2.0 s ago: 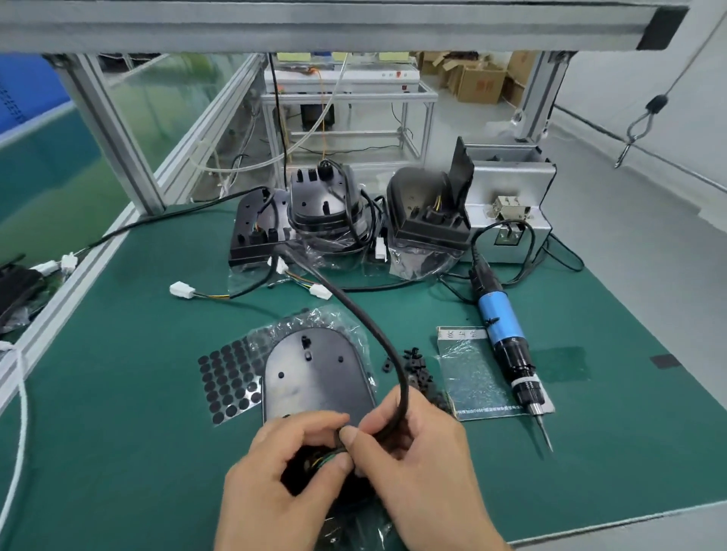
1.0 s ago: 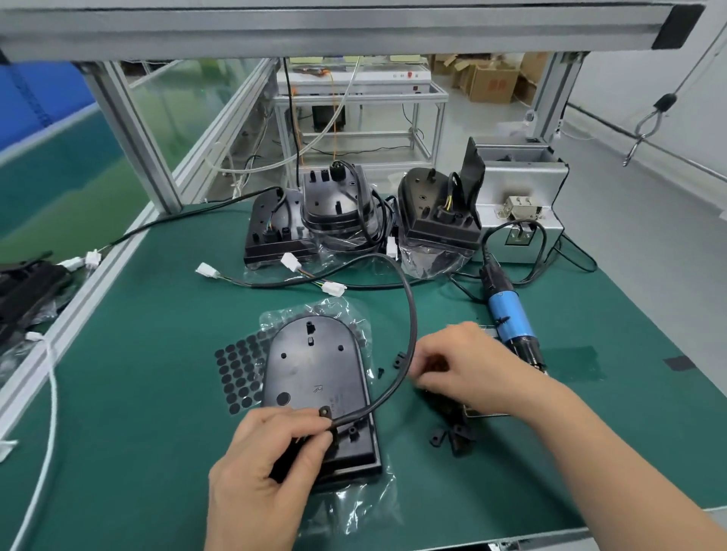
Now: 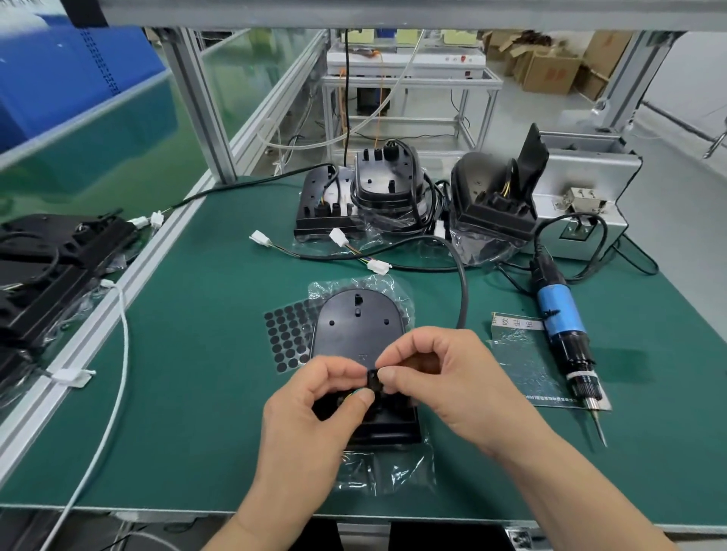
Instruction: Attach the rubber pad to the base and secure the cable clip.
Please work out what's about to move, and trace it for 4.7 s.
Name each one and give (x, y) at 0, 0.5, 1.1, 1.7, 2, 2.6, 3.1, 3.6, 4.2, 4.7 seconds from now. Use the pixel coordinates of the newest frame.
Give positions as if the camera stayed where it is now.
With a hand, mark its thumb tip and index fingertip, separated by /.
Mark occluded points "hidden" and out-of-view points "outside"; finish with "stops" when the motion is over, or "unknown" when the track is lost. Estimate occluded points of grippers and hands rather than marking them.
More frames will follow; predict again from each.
blue and black electric screwdriver: (561, 316) (561, 316) (561, 316) (561, 316) (561, 316) (561, 316) (561, 316) (561, 316) (591, 288) (489, 232)
small black cable clip: (374, 381) (374, 385) (373, 404) (372, 403) (371, 402) hidden hidden (375, 399) stops
small black screw: (376, 373) (373, 378) (376, 398) (376, 401) (374, 398) hidden hidden (375, 396) stops
left hand: (369, 396)/(369, 375) (368, 396)/(371, 390) (366, 414)/(364, 404) (358, 413)/(366, 408) (358, 413)/(364, 410) (376, 404)/(374, 391) (374, 408)/(372, 415) (373, 410)/(369, 419) stops
right hand: (381, 377)/(380, 372) (378, 381)/(376, 378) (379, 402)/(385, 400) (380, 409)/(382, 405) (376, 407)/(380, 405) (367, 393)/(378, 392) (368, 392)/(381, 397) (436, 326)/(431, 316) (560, 258)/(573, 270) (437, 210)/(471, 198)

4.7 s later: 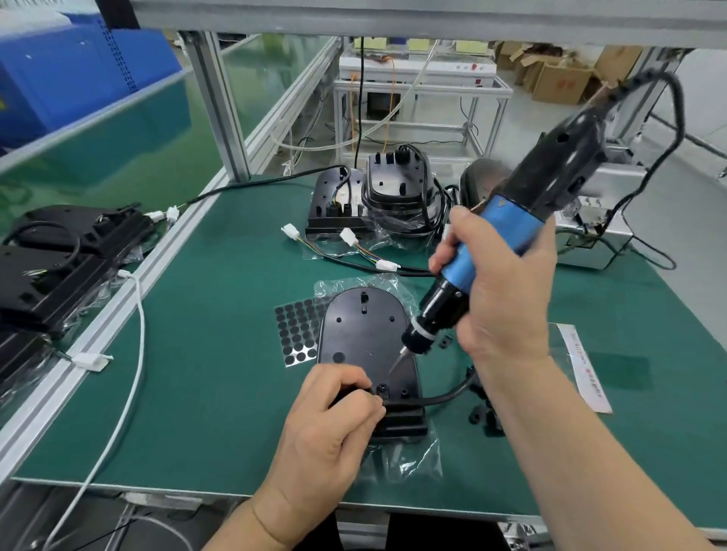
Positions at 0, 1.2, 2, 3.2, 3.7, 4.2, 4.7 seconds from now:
blue and black electric screwdriver: (500, 233) (440, 238) (439, 248) (445, 266) (449, 256) (534, 208) (476, 250)
right hand: (449, 211)/(482, 201) (380, 237)/(394, 212) (377, 243)/(401, 228) (371, 260)/(398, 244) (385, 252)/(400, 243) (456, 193)/(476, 181) (412, 239)/(435, 219)

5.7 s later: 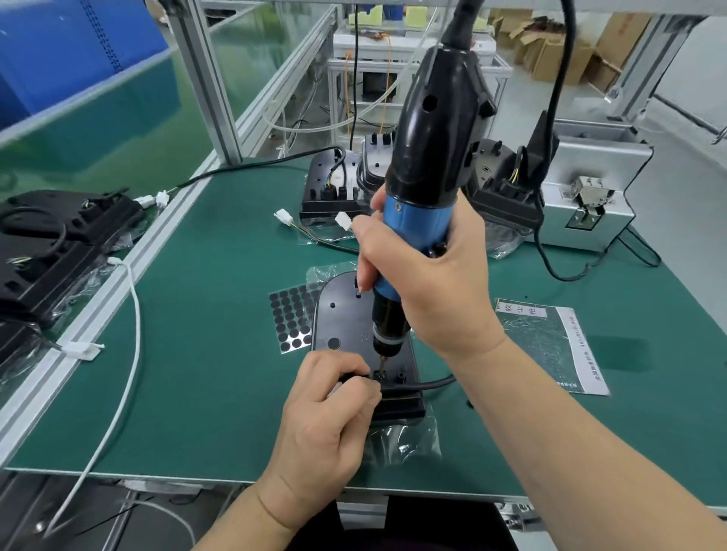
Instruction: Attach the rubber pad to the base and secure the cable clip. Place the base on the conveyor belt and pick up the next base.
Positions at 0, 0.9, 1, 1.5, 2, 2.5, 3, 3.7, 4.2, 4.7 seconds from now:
black plastic base with cable: (362, 348) (365, 348) (367, 346) (370, 348) (344, 330) (206, 248) (106, 120) (101, 150) (91, 163) (110, 167)
blue and black electric screwdriver: (418, 216) (563, 276) (557, 282) (558, 292) stops
small black cable clip: (381, 377) (380, 380) (380, 380) (379, 381) (374, 366) (217, 296) (126, 155) hidden hidden hidden
left hand: (365, 385)/(368, 392) (373, 387)/(385, 374) (373, 387)/(386, 377) (324, 344)/(314, 333) (325, 312)/(324, 312) (132, 224)/(179, 228) (77, 122)/(117, 123) (90, 146)/(85, 170) (117, 154)/(103, 146) (296, 168)/(290, 182)
right hand: (357, 219)/(379, 214) (526, 278)/(579, 270) (526, 286)/(576, 274) (437, 292)/(446, 279) (360, 307)/(378, 259) (368, 261)/(371, 241) (188, 165)/(187, 166) (141, 166)/(156, 177) (166, 184)/(169, 183) (314, 152)/(306, 135)

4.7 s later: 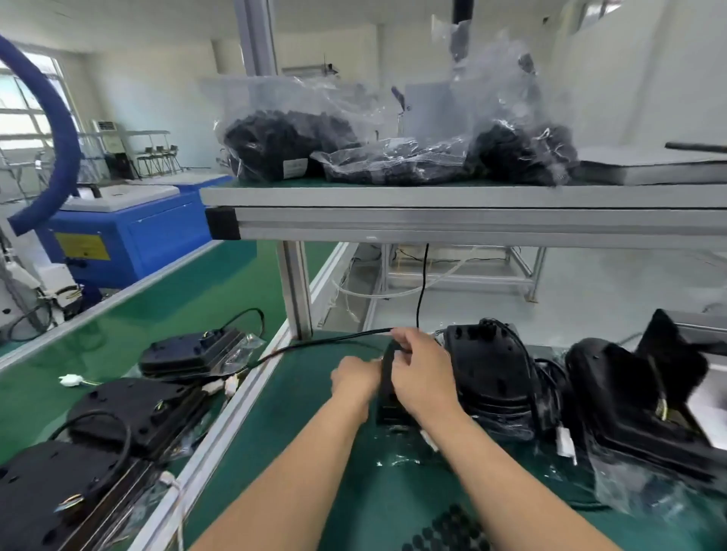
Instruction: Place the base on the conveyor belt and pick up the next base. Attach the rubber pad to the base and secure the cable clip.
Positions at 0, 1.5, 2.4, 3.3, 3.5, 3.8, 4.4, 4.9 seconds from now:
black plastic base with cable: (488, 366) outside outside stops
sheet of round black rubber pads: (449, 532) (449, 532) (468, 516) (467, 524) (471, 526) (473, 528) (481, 537) (485, 545)
left hand: (375, 359)/(366, 370) outside (492, 514)/(503, 479) (505, 542)/(520, 548) (496, 532)/(509, 532) (485, 521)/(500, 528) (488, 530)/(513, 550) (489, 529)/(503, 534)
right hand: (402, 355)/(392, 333) (512, 433)/(512, 416) outside/(528, 534) outside/(520, 538) (527, 550)/(513, 527) outside/(510, 543) outside/(529, 538) outside/(535, 550)

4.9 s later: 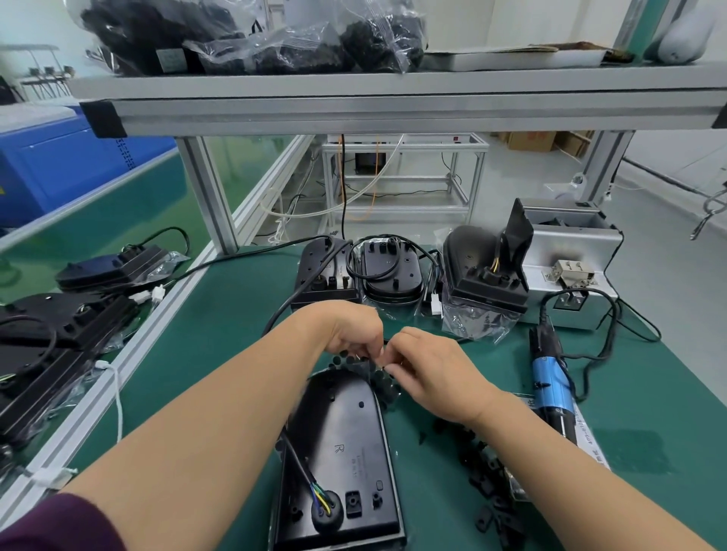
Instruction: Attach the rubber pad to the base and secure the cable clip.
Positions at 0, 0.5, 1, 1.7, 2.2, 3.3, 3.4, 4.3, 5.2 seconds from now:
black plastic base with cable: (336, 457) (336, 457) (318, 478) (310, 484) (313, 480) (323, 474) (324, 473) (331, 467) (338, 476)
sheet of round black rubber pads: (367, 374) (373, 373) (299, 417) stops
round black rubber pad: hidden (382, 344) (310, 444) (303, 455) (300, 456) (304, 456) (304, 455) (304, 458) hidden
left hand: (367, 361)/(375, 360) (365, 344)/(379, 339) (291, 441)/(290, 443) (273, 481)/(297, 466) (271, 471)/(294, 462) (272, 472)/(291, 466) (272, 470)/(292, 465) (275, 472)/(302, 461) (297, 408)/(298, 404)
right hand: (390, 365)/(389, 361) (392, 342)/(394, 345) (316, 435)/(317, 444) (303, 444)/(306, 460) (301, 445)/(305, 465) (302, 442)/(309, 458) (302, 441)/(309, 457) (317, 419)/(319, 434) (292, 462)/(300, 424)

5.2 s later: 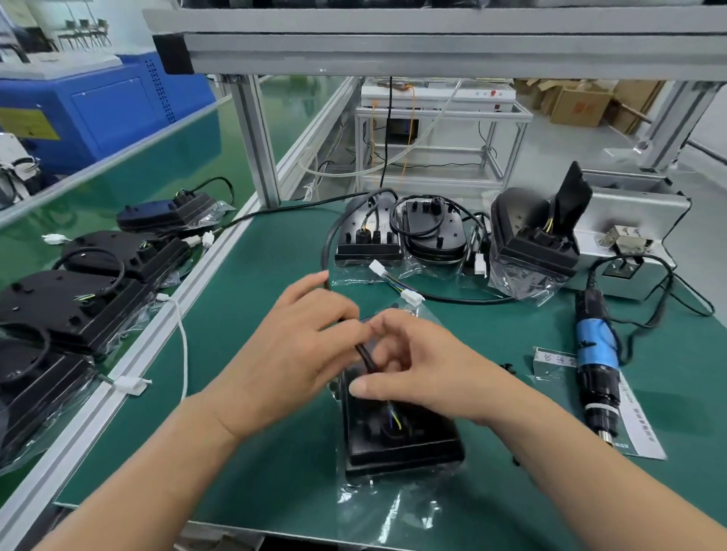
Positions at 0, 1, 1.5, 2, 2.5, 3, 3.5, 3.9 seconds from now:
black plastic base with cable: (395, 400) (425, 407) (421, 402) (430, 401) (429, 402) stops
small black cable clip: hidden (487, 358) (474, 350) (443, 399) (452, 392) (436, 399) stops
left hand: (358, 338)/(357, 335) (437, 394)/(460, 337) (373, 401)/(388, 410) (449, 412)/(457, 370) (433, 404)/(460, 367) (420, 401)/(434, 369) (420, 399)/(432, 360) (417, 396)/(432, 355)
right hand: (353, 384)/(360, 352) (495, 363)/(477, 351) (481, 356)/(484, 353) (443, 408)/(449, 396) (457, 401)/(466, 396) (441, 407)/(453, 401) (440, 399)/(447, 393) (445, 401)/(453, 395)

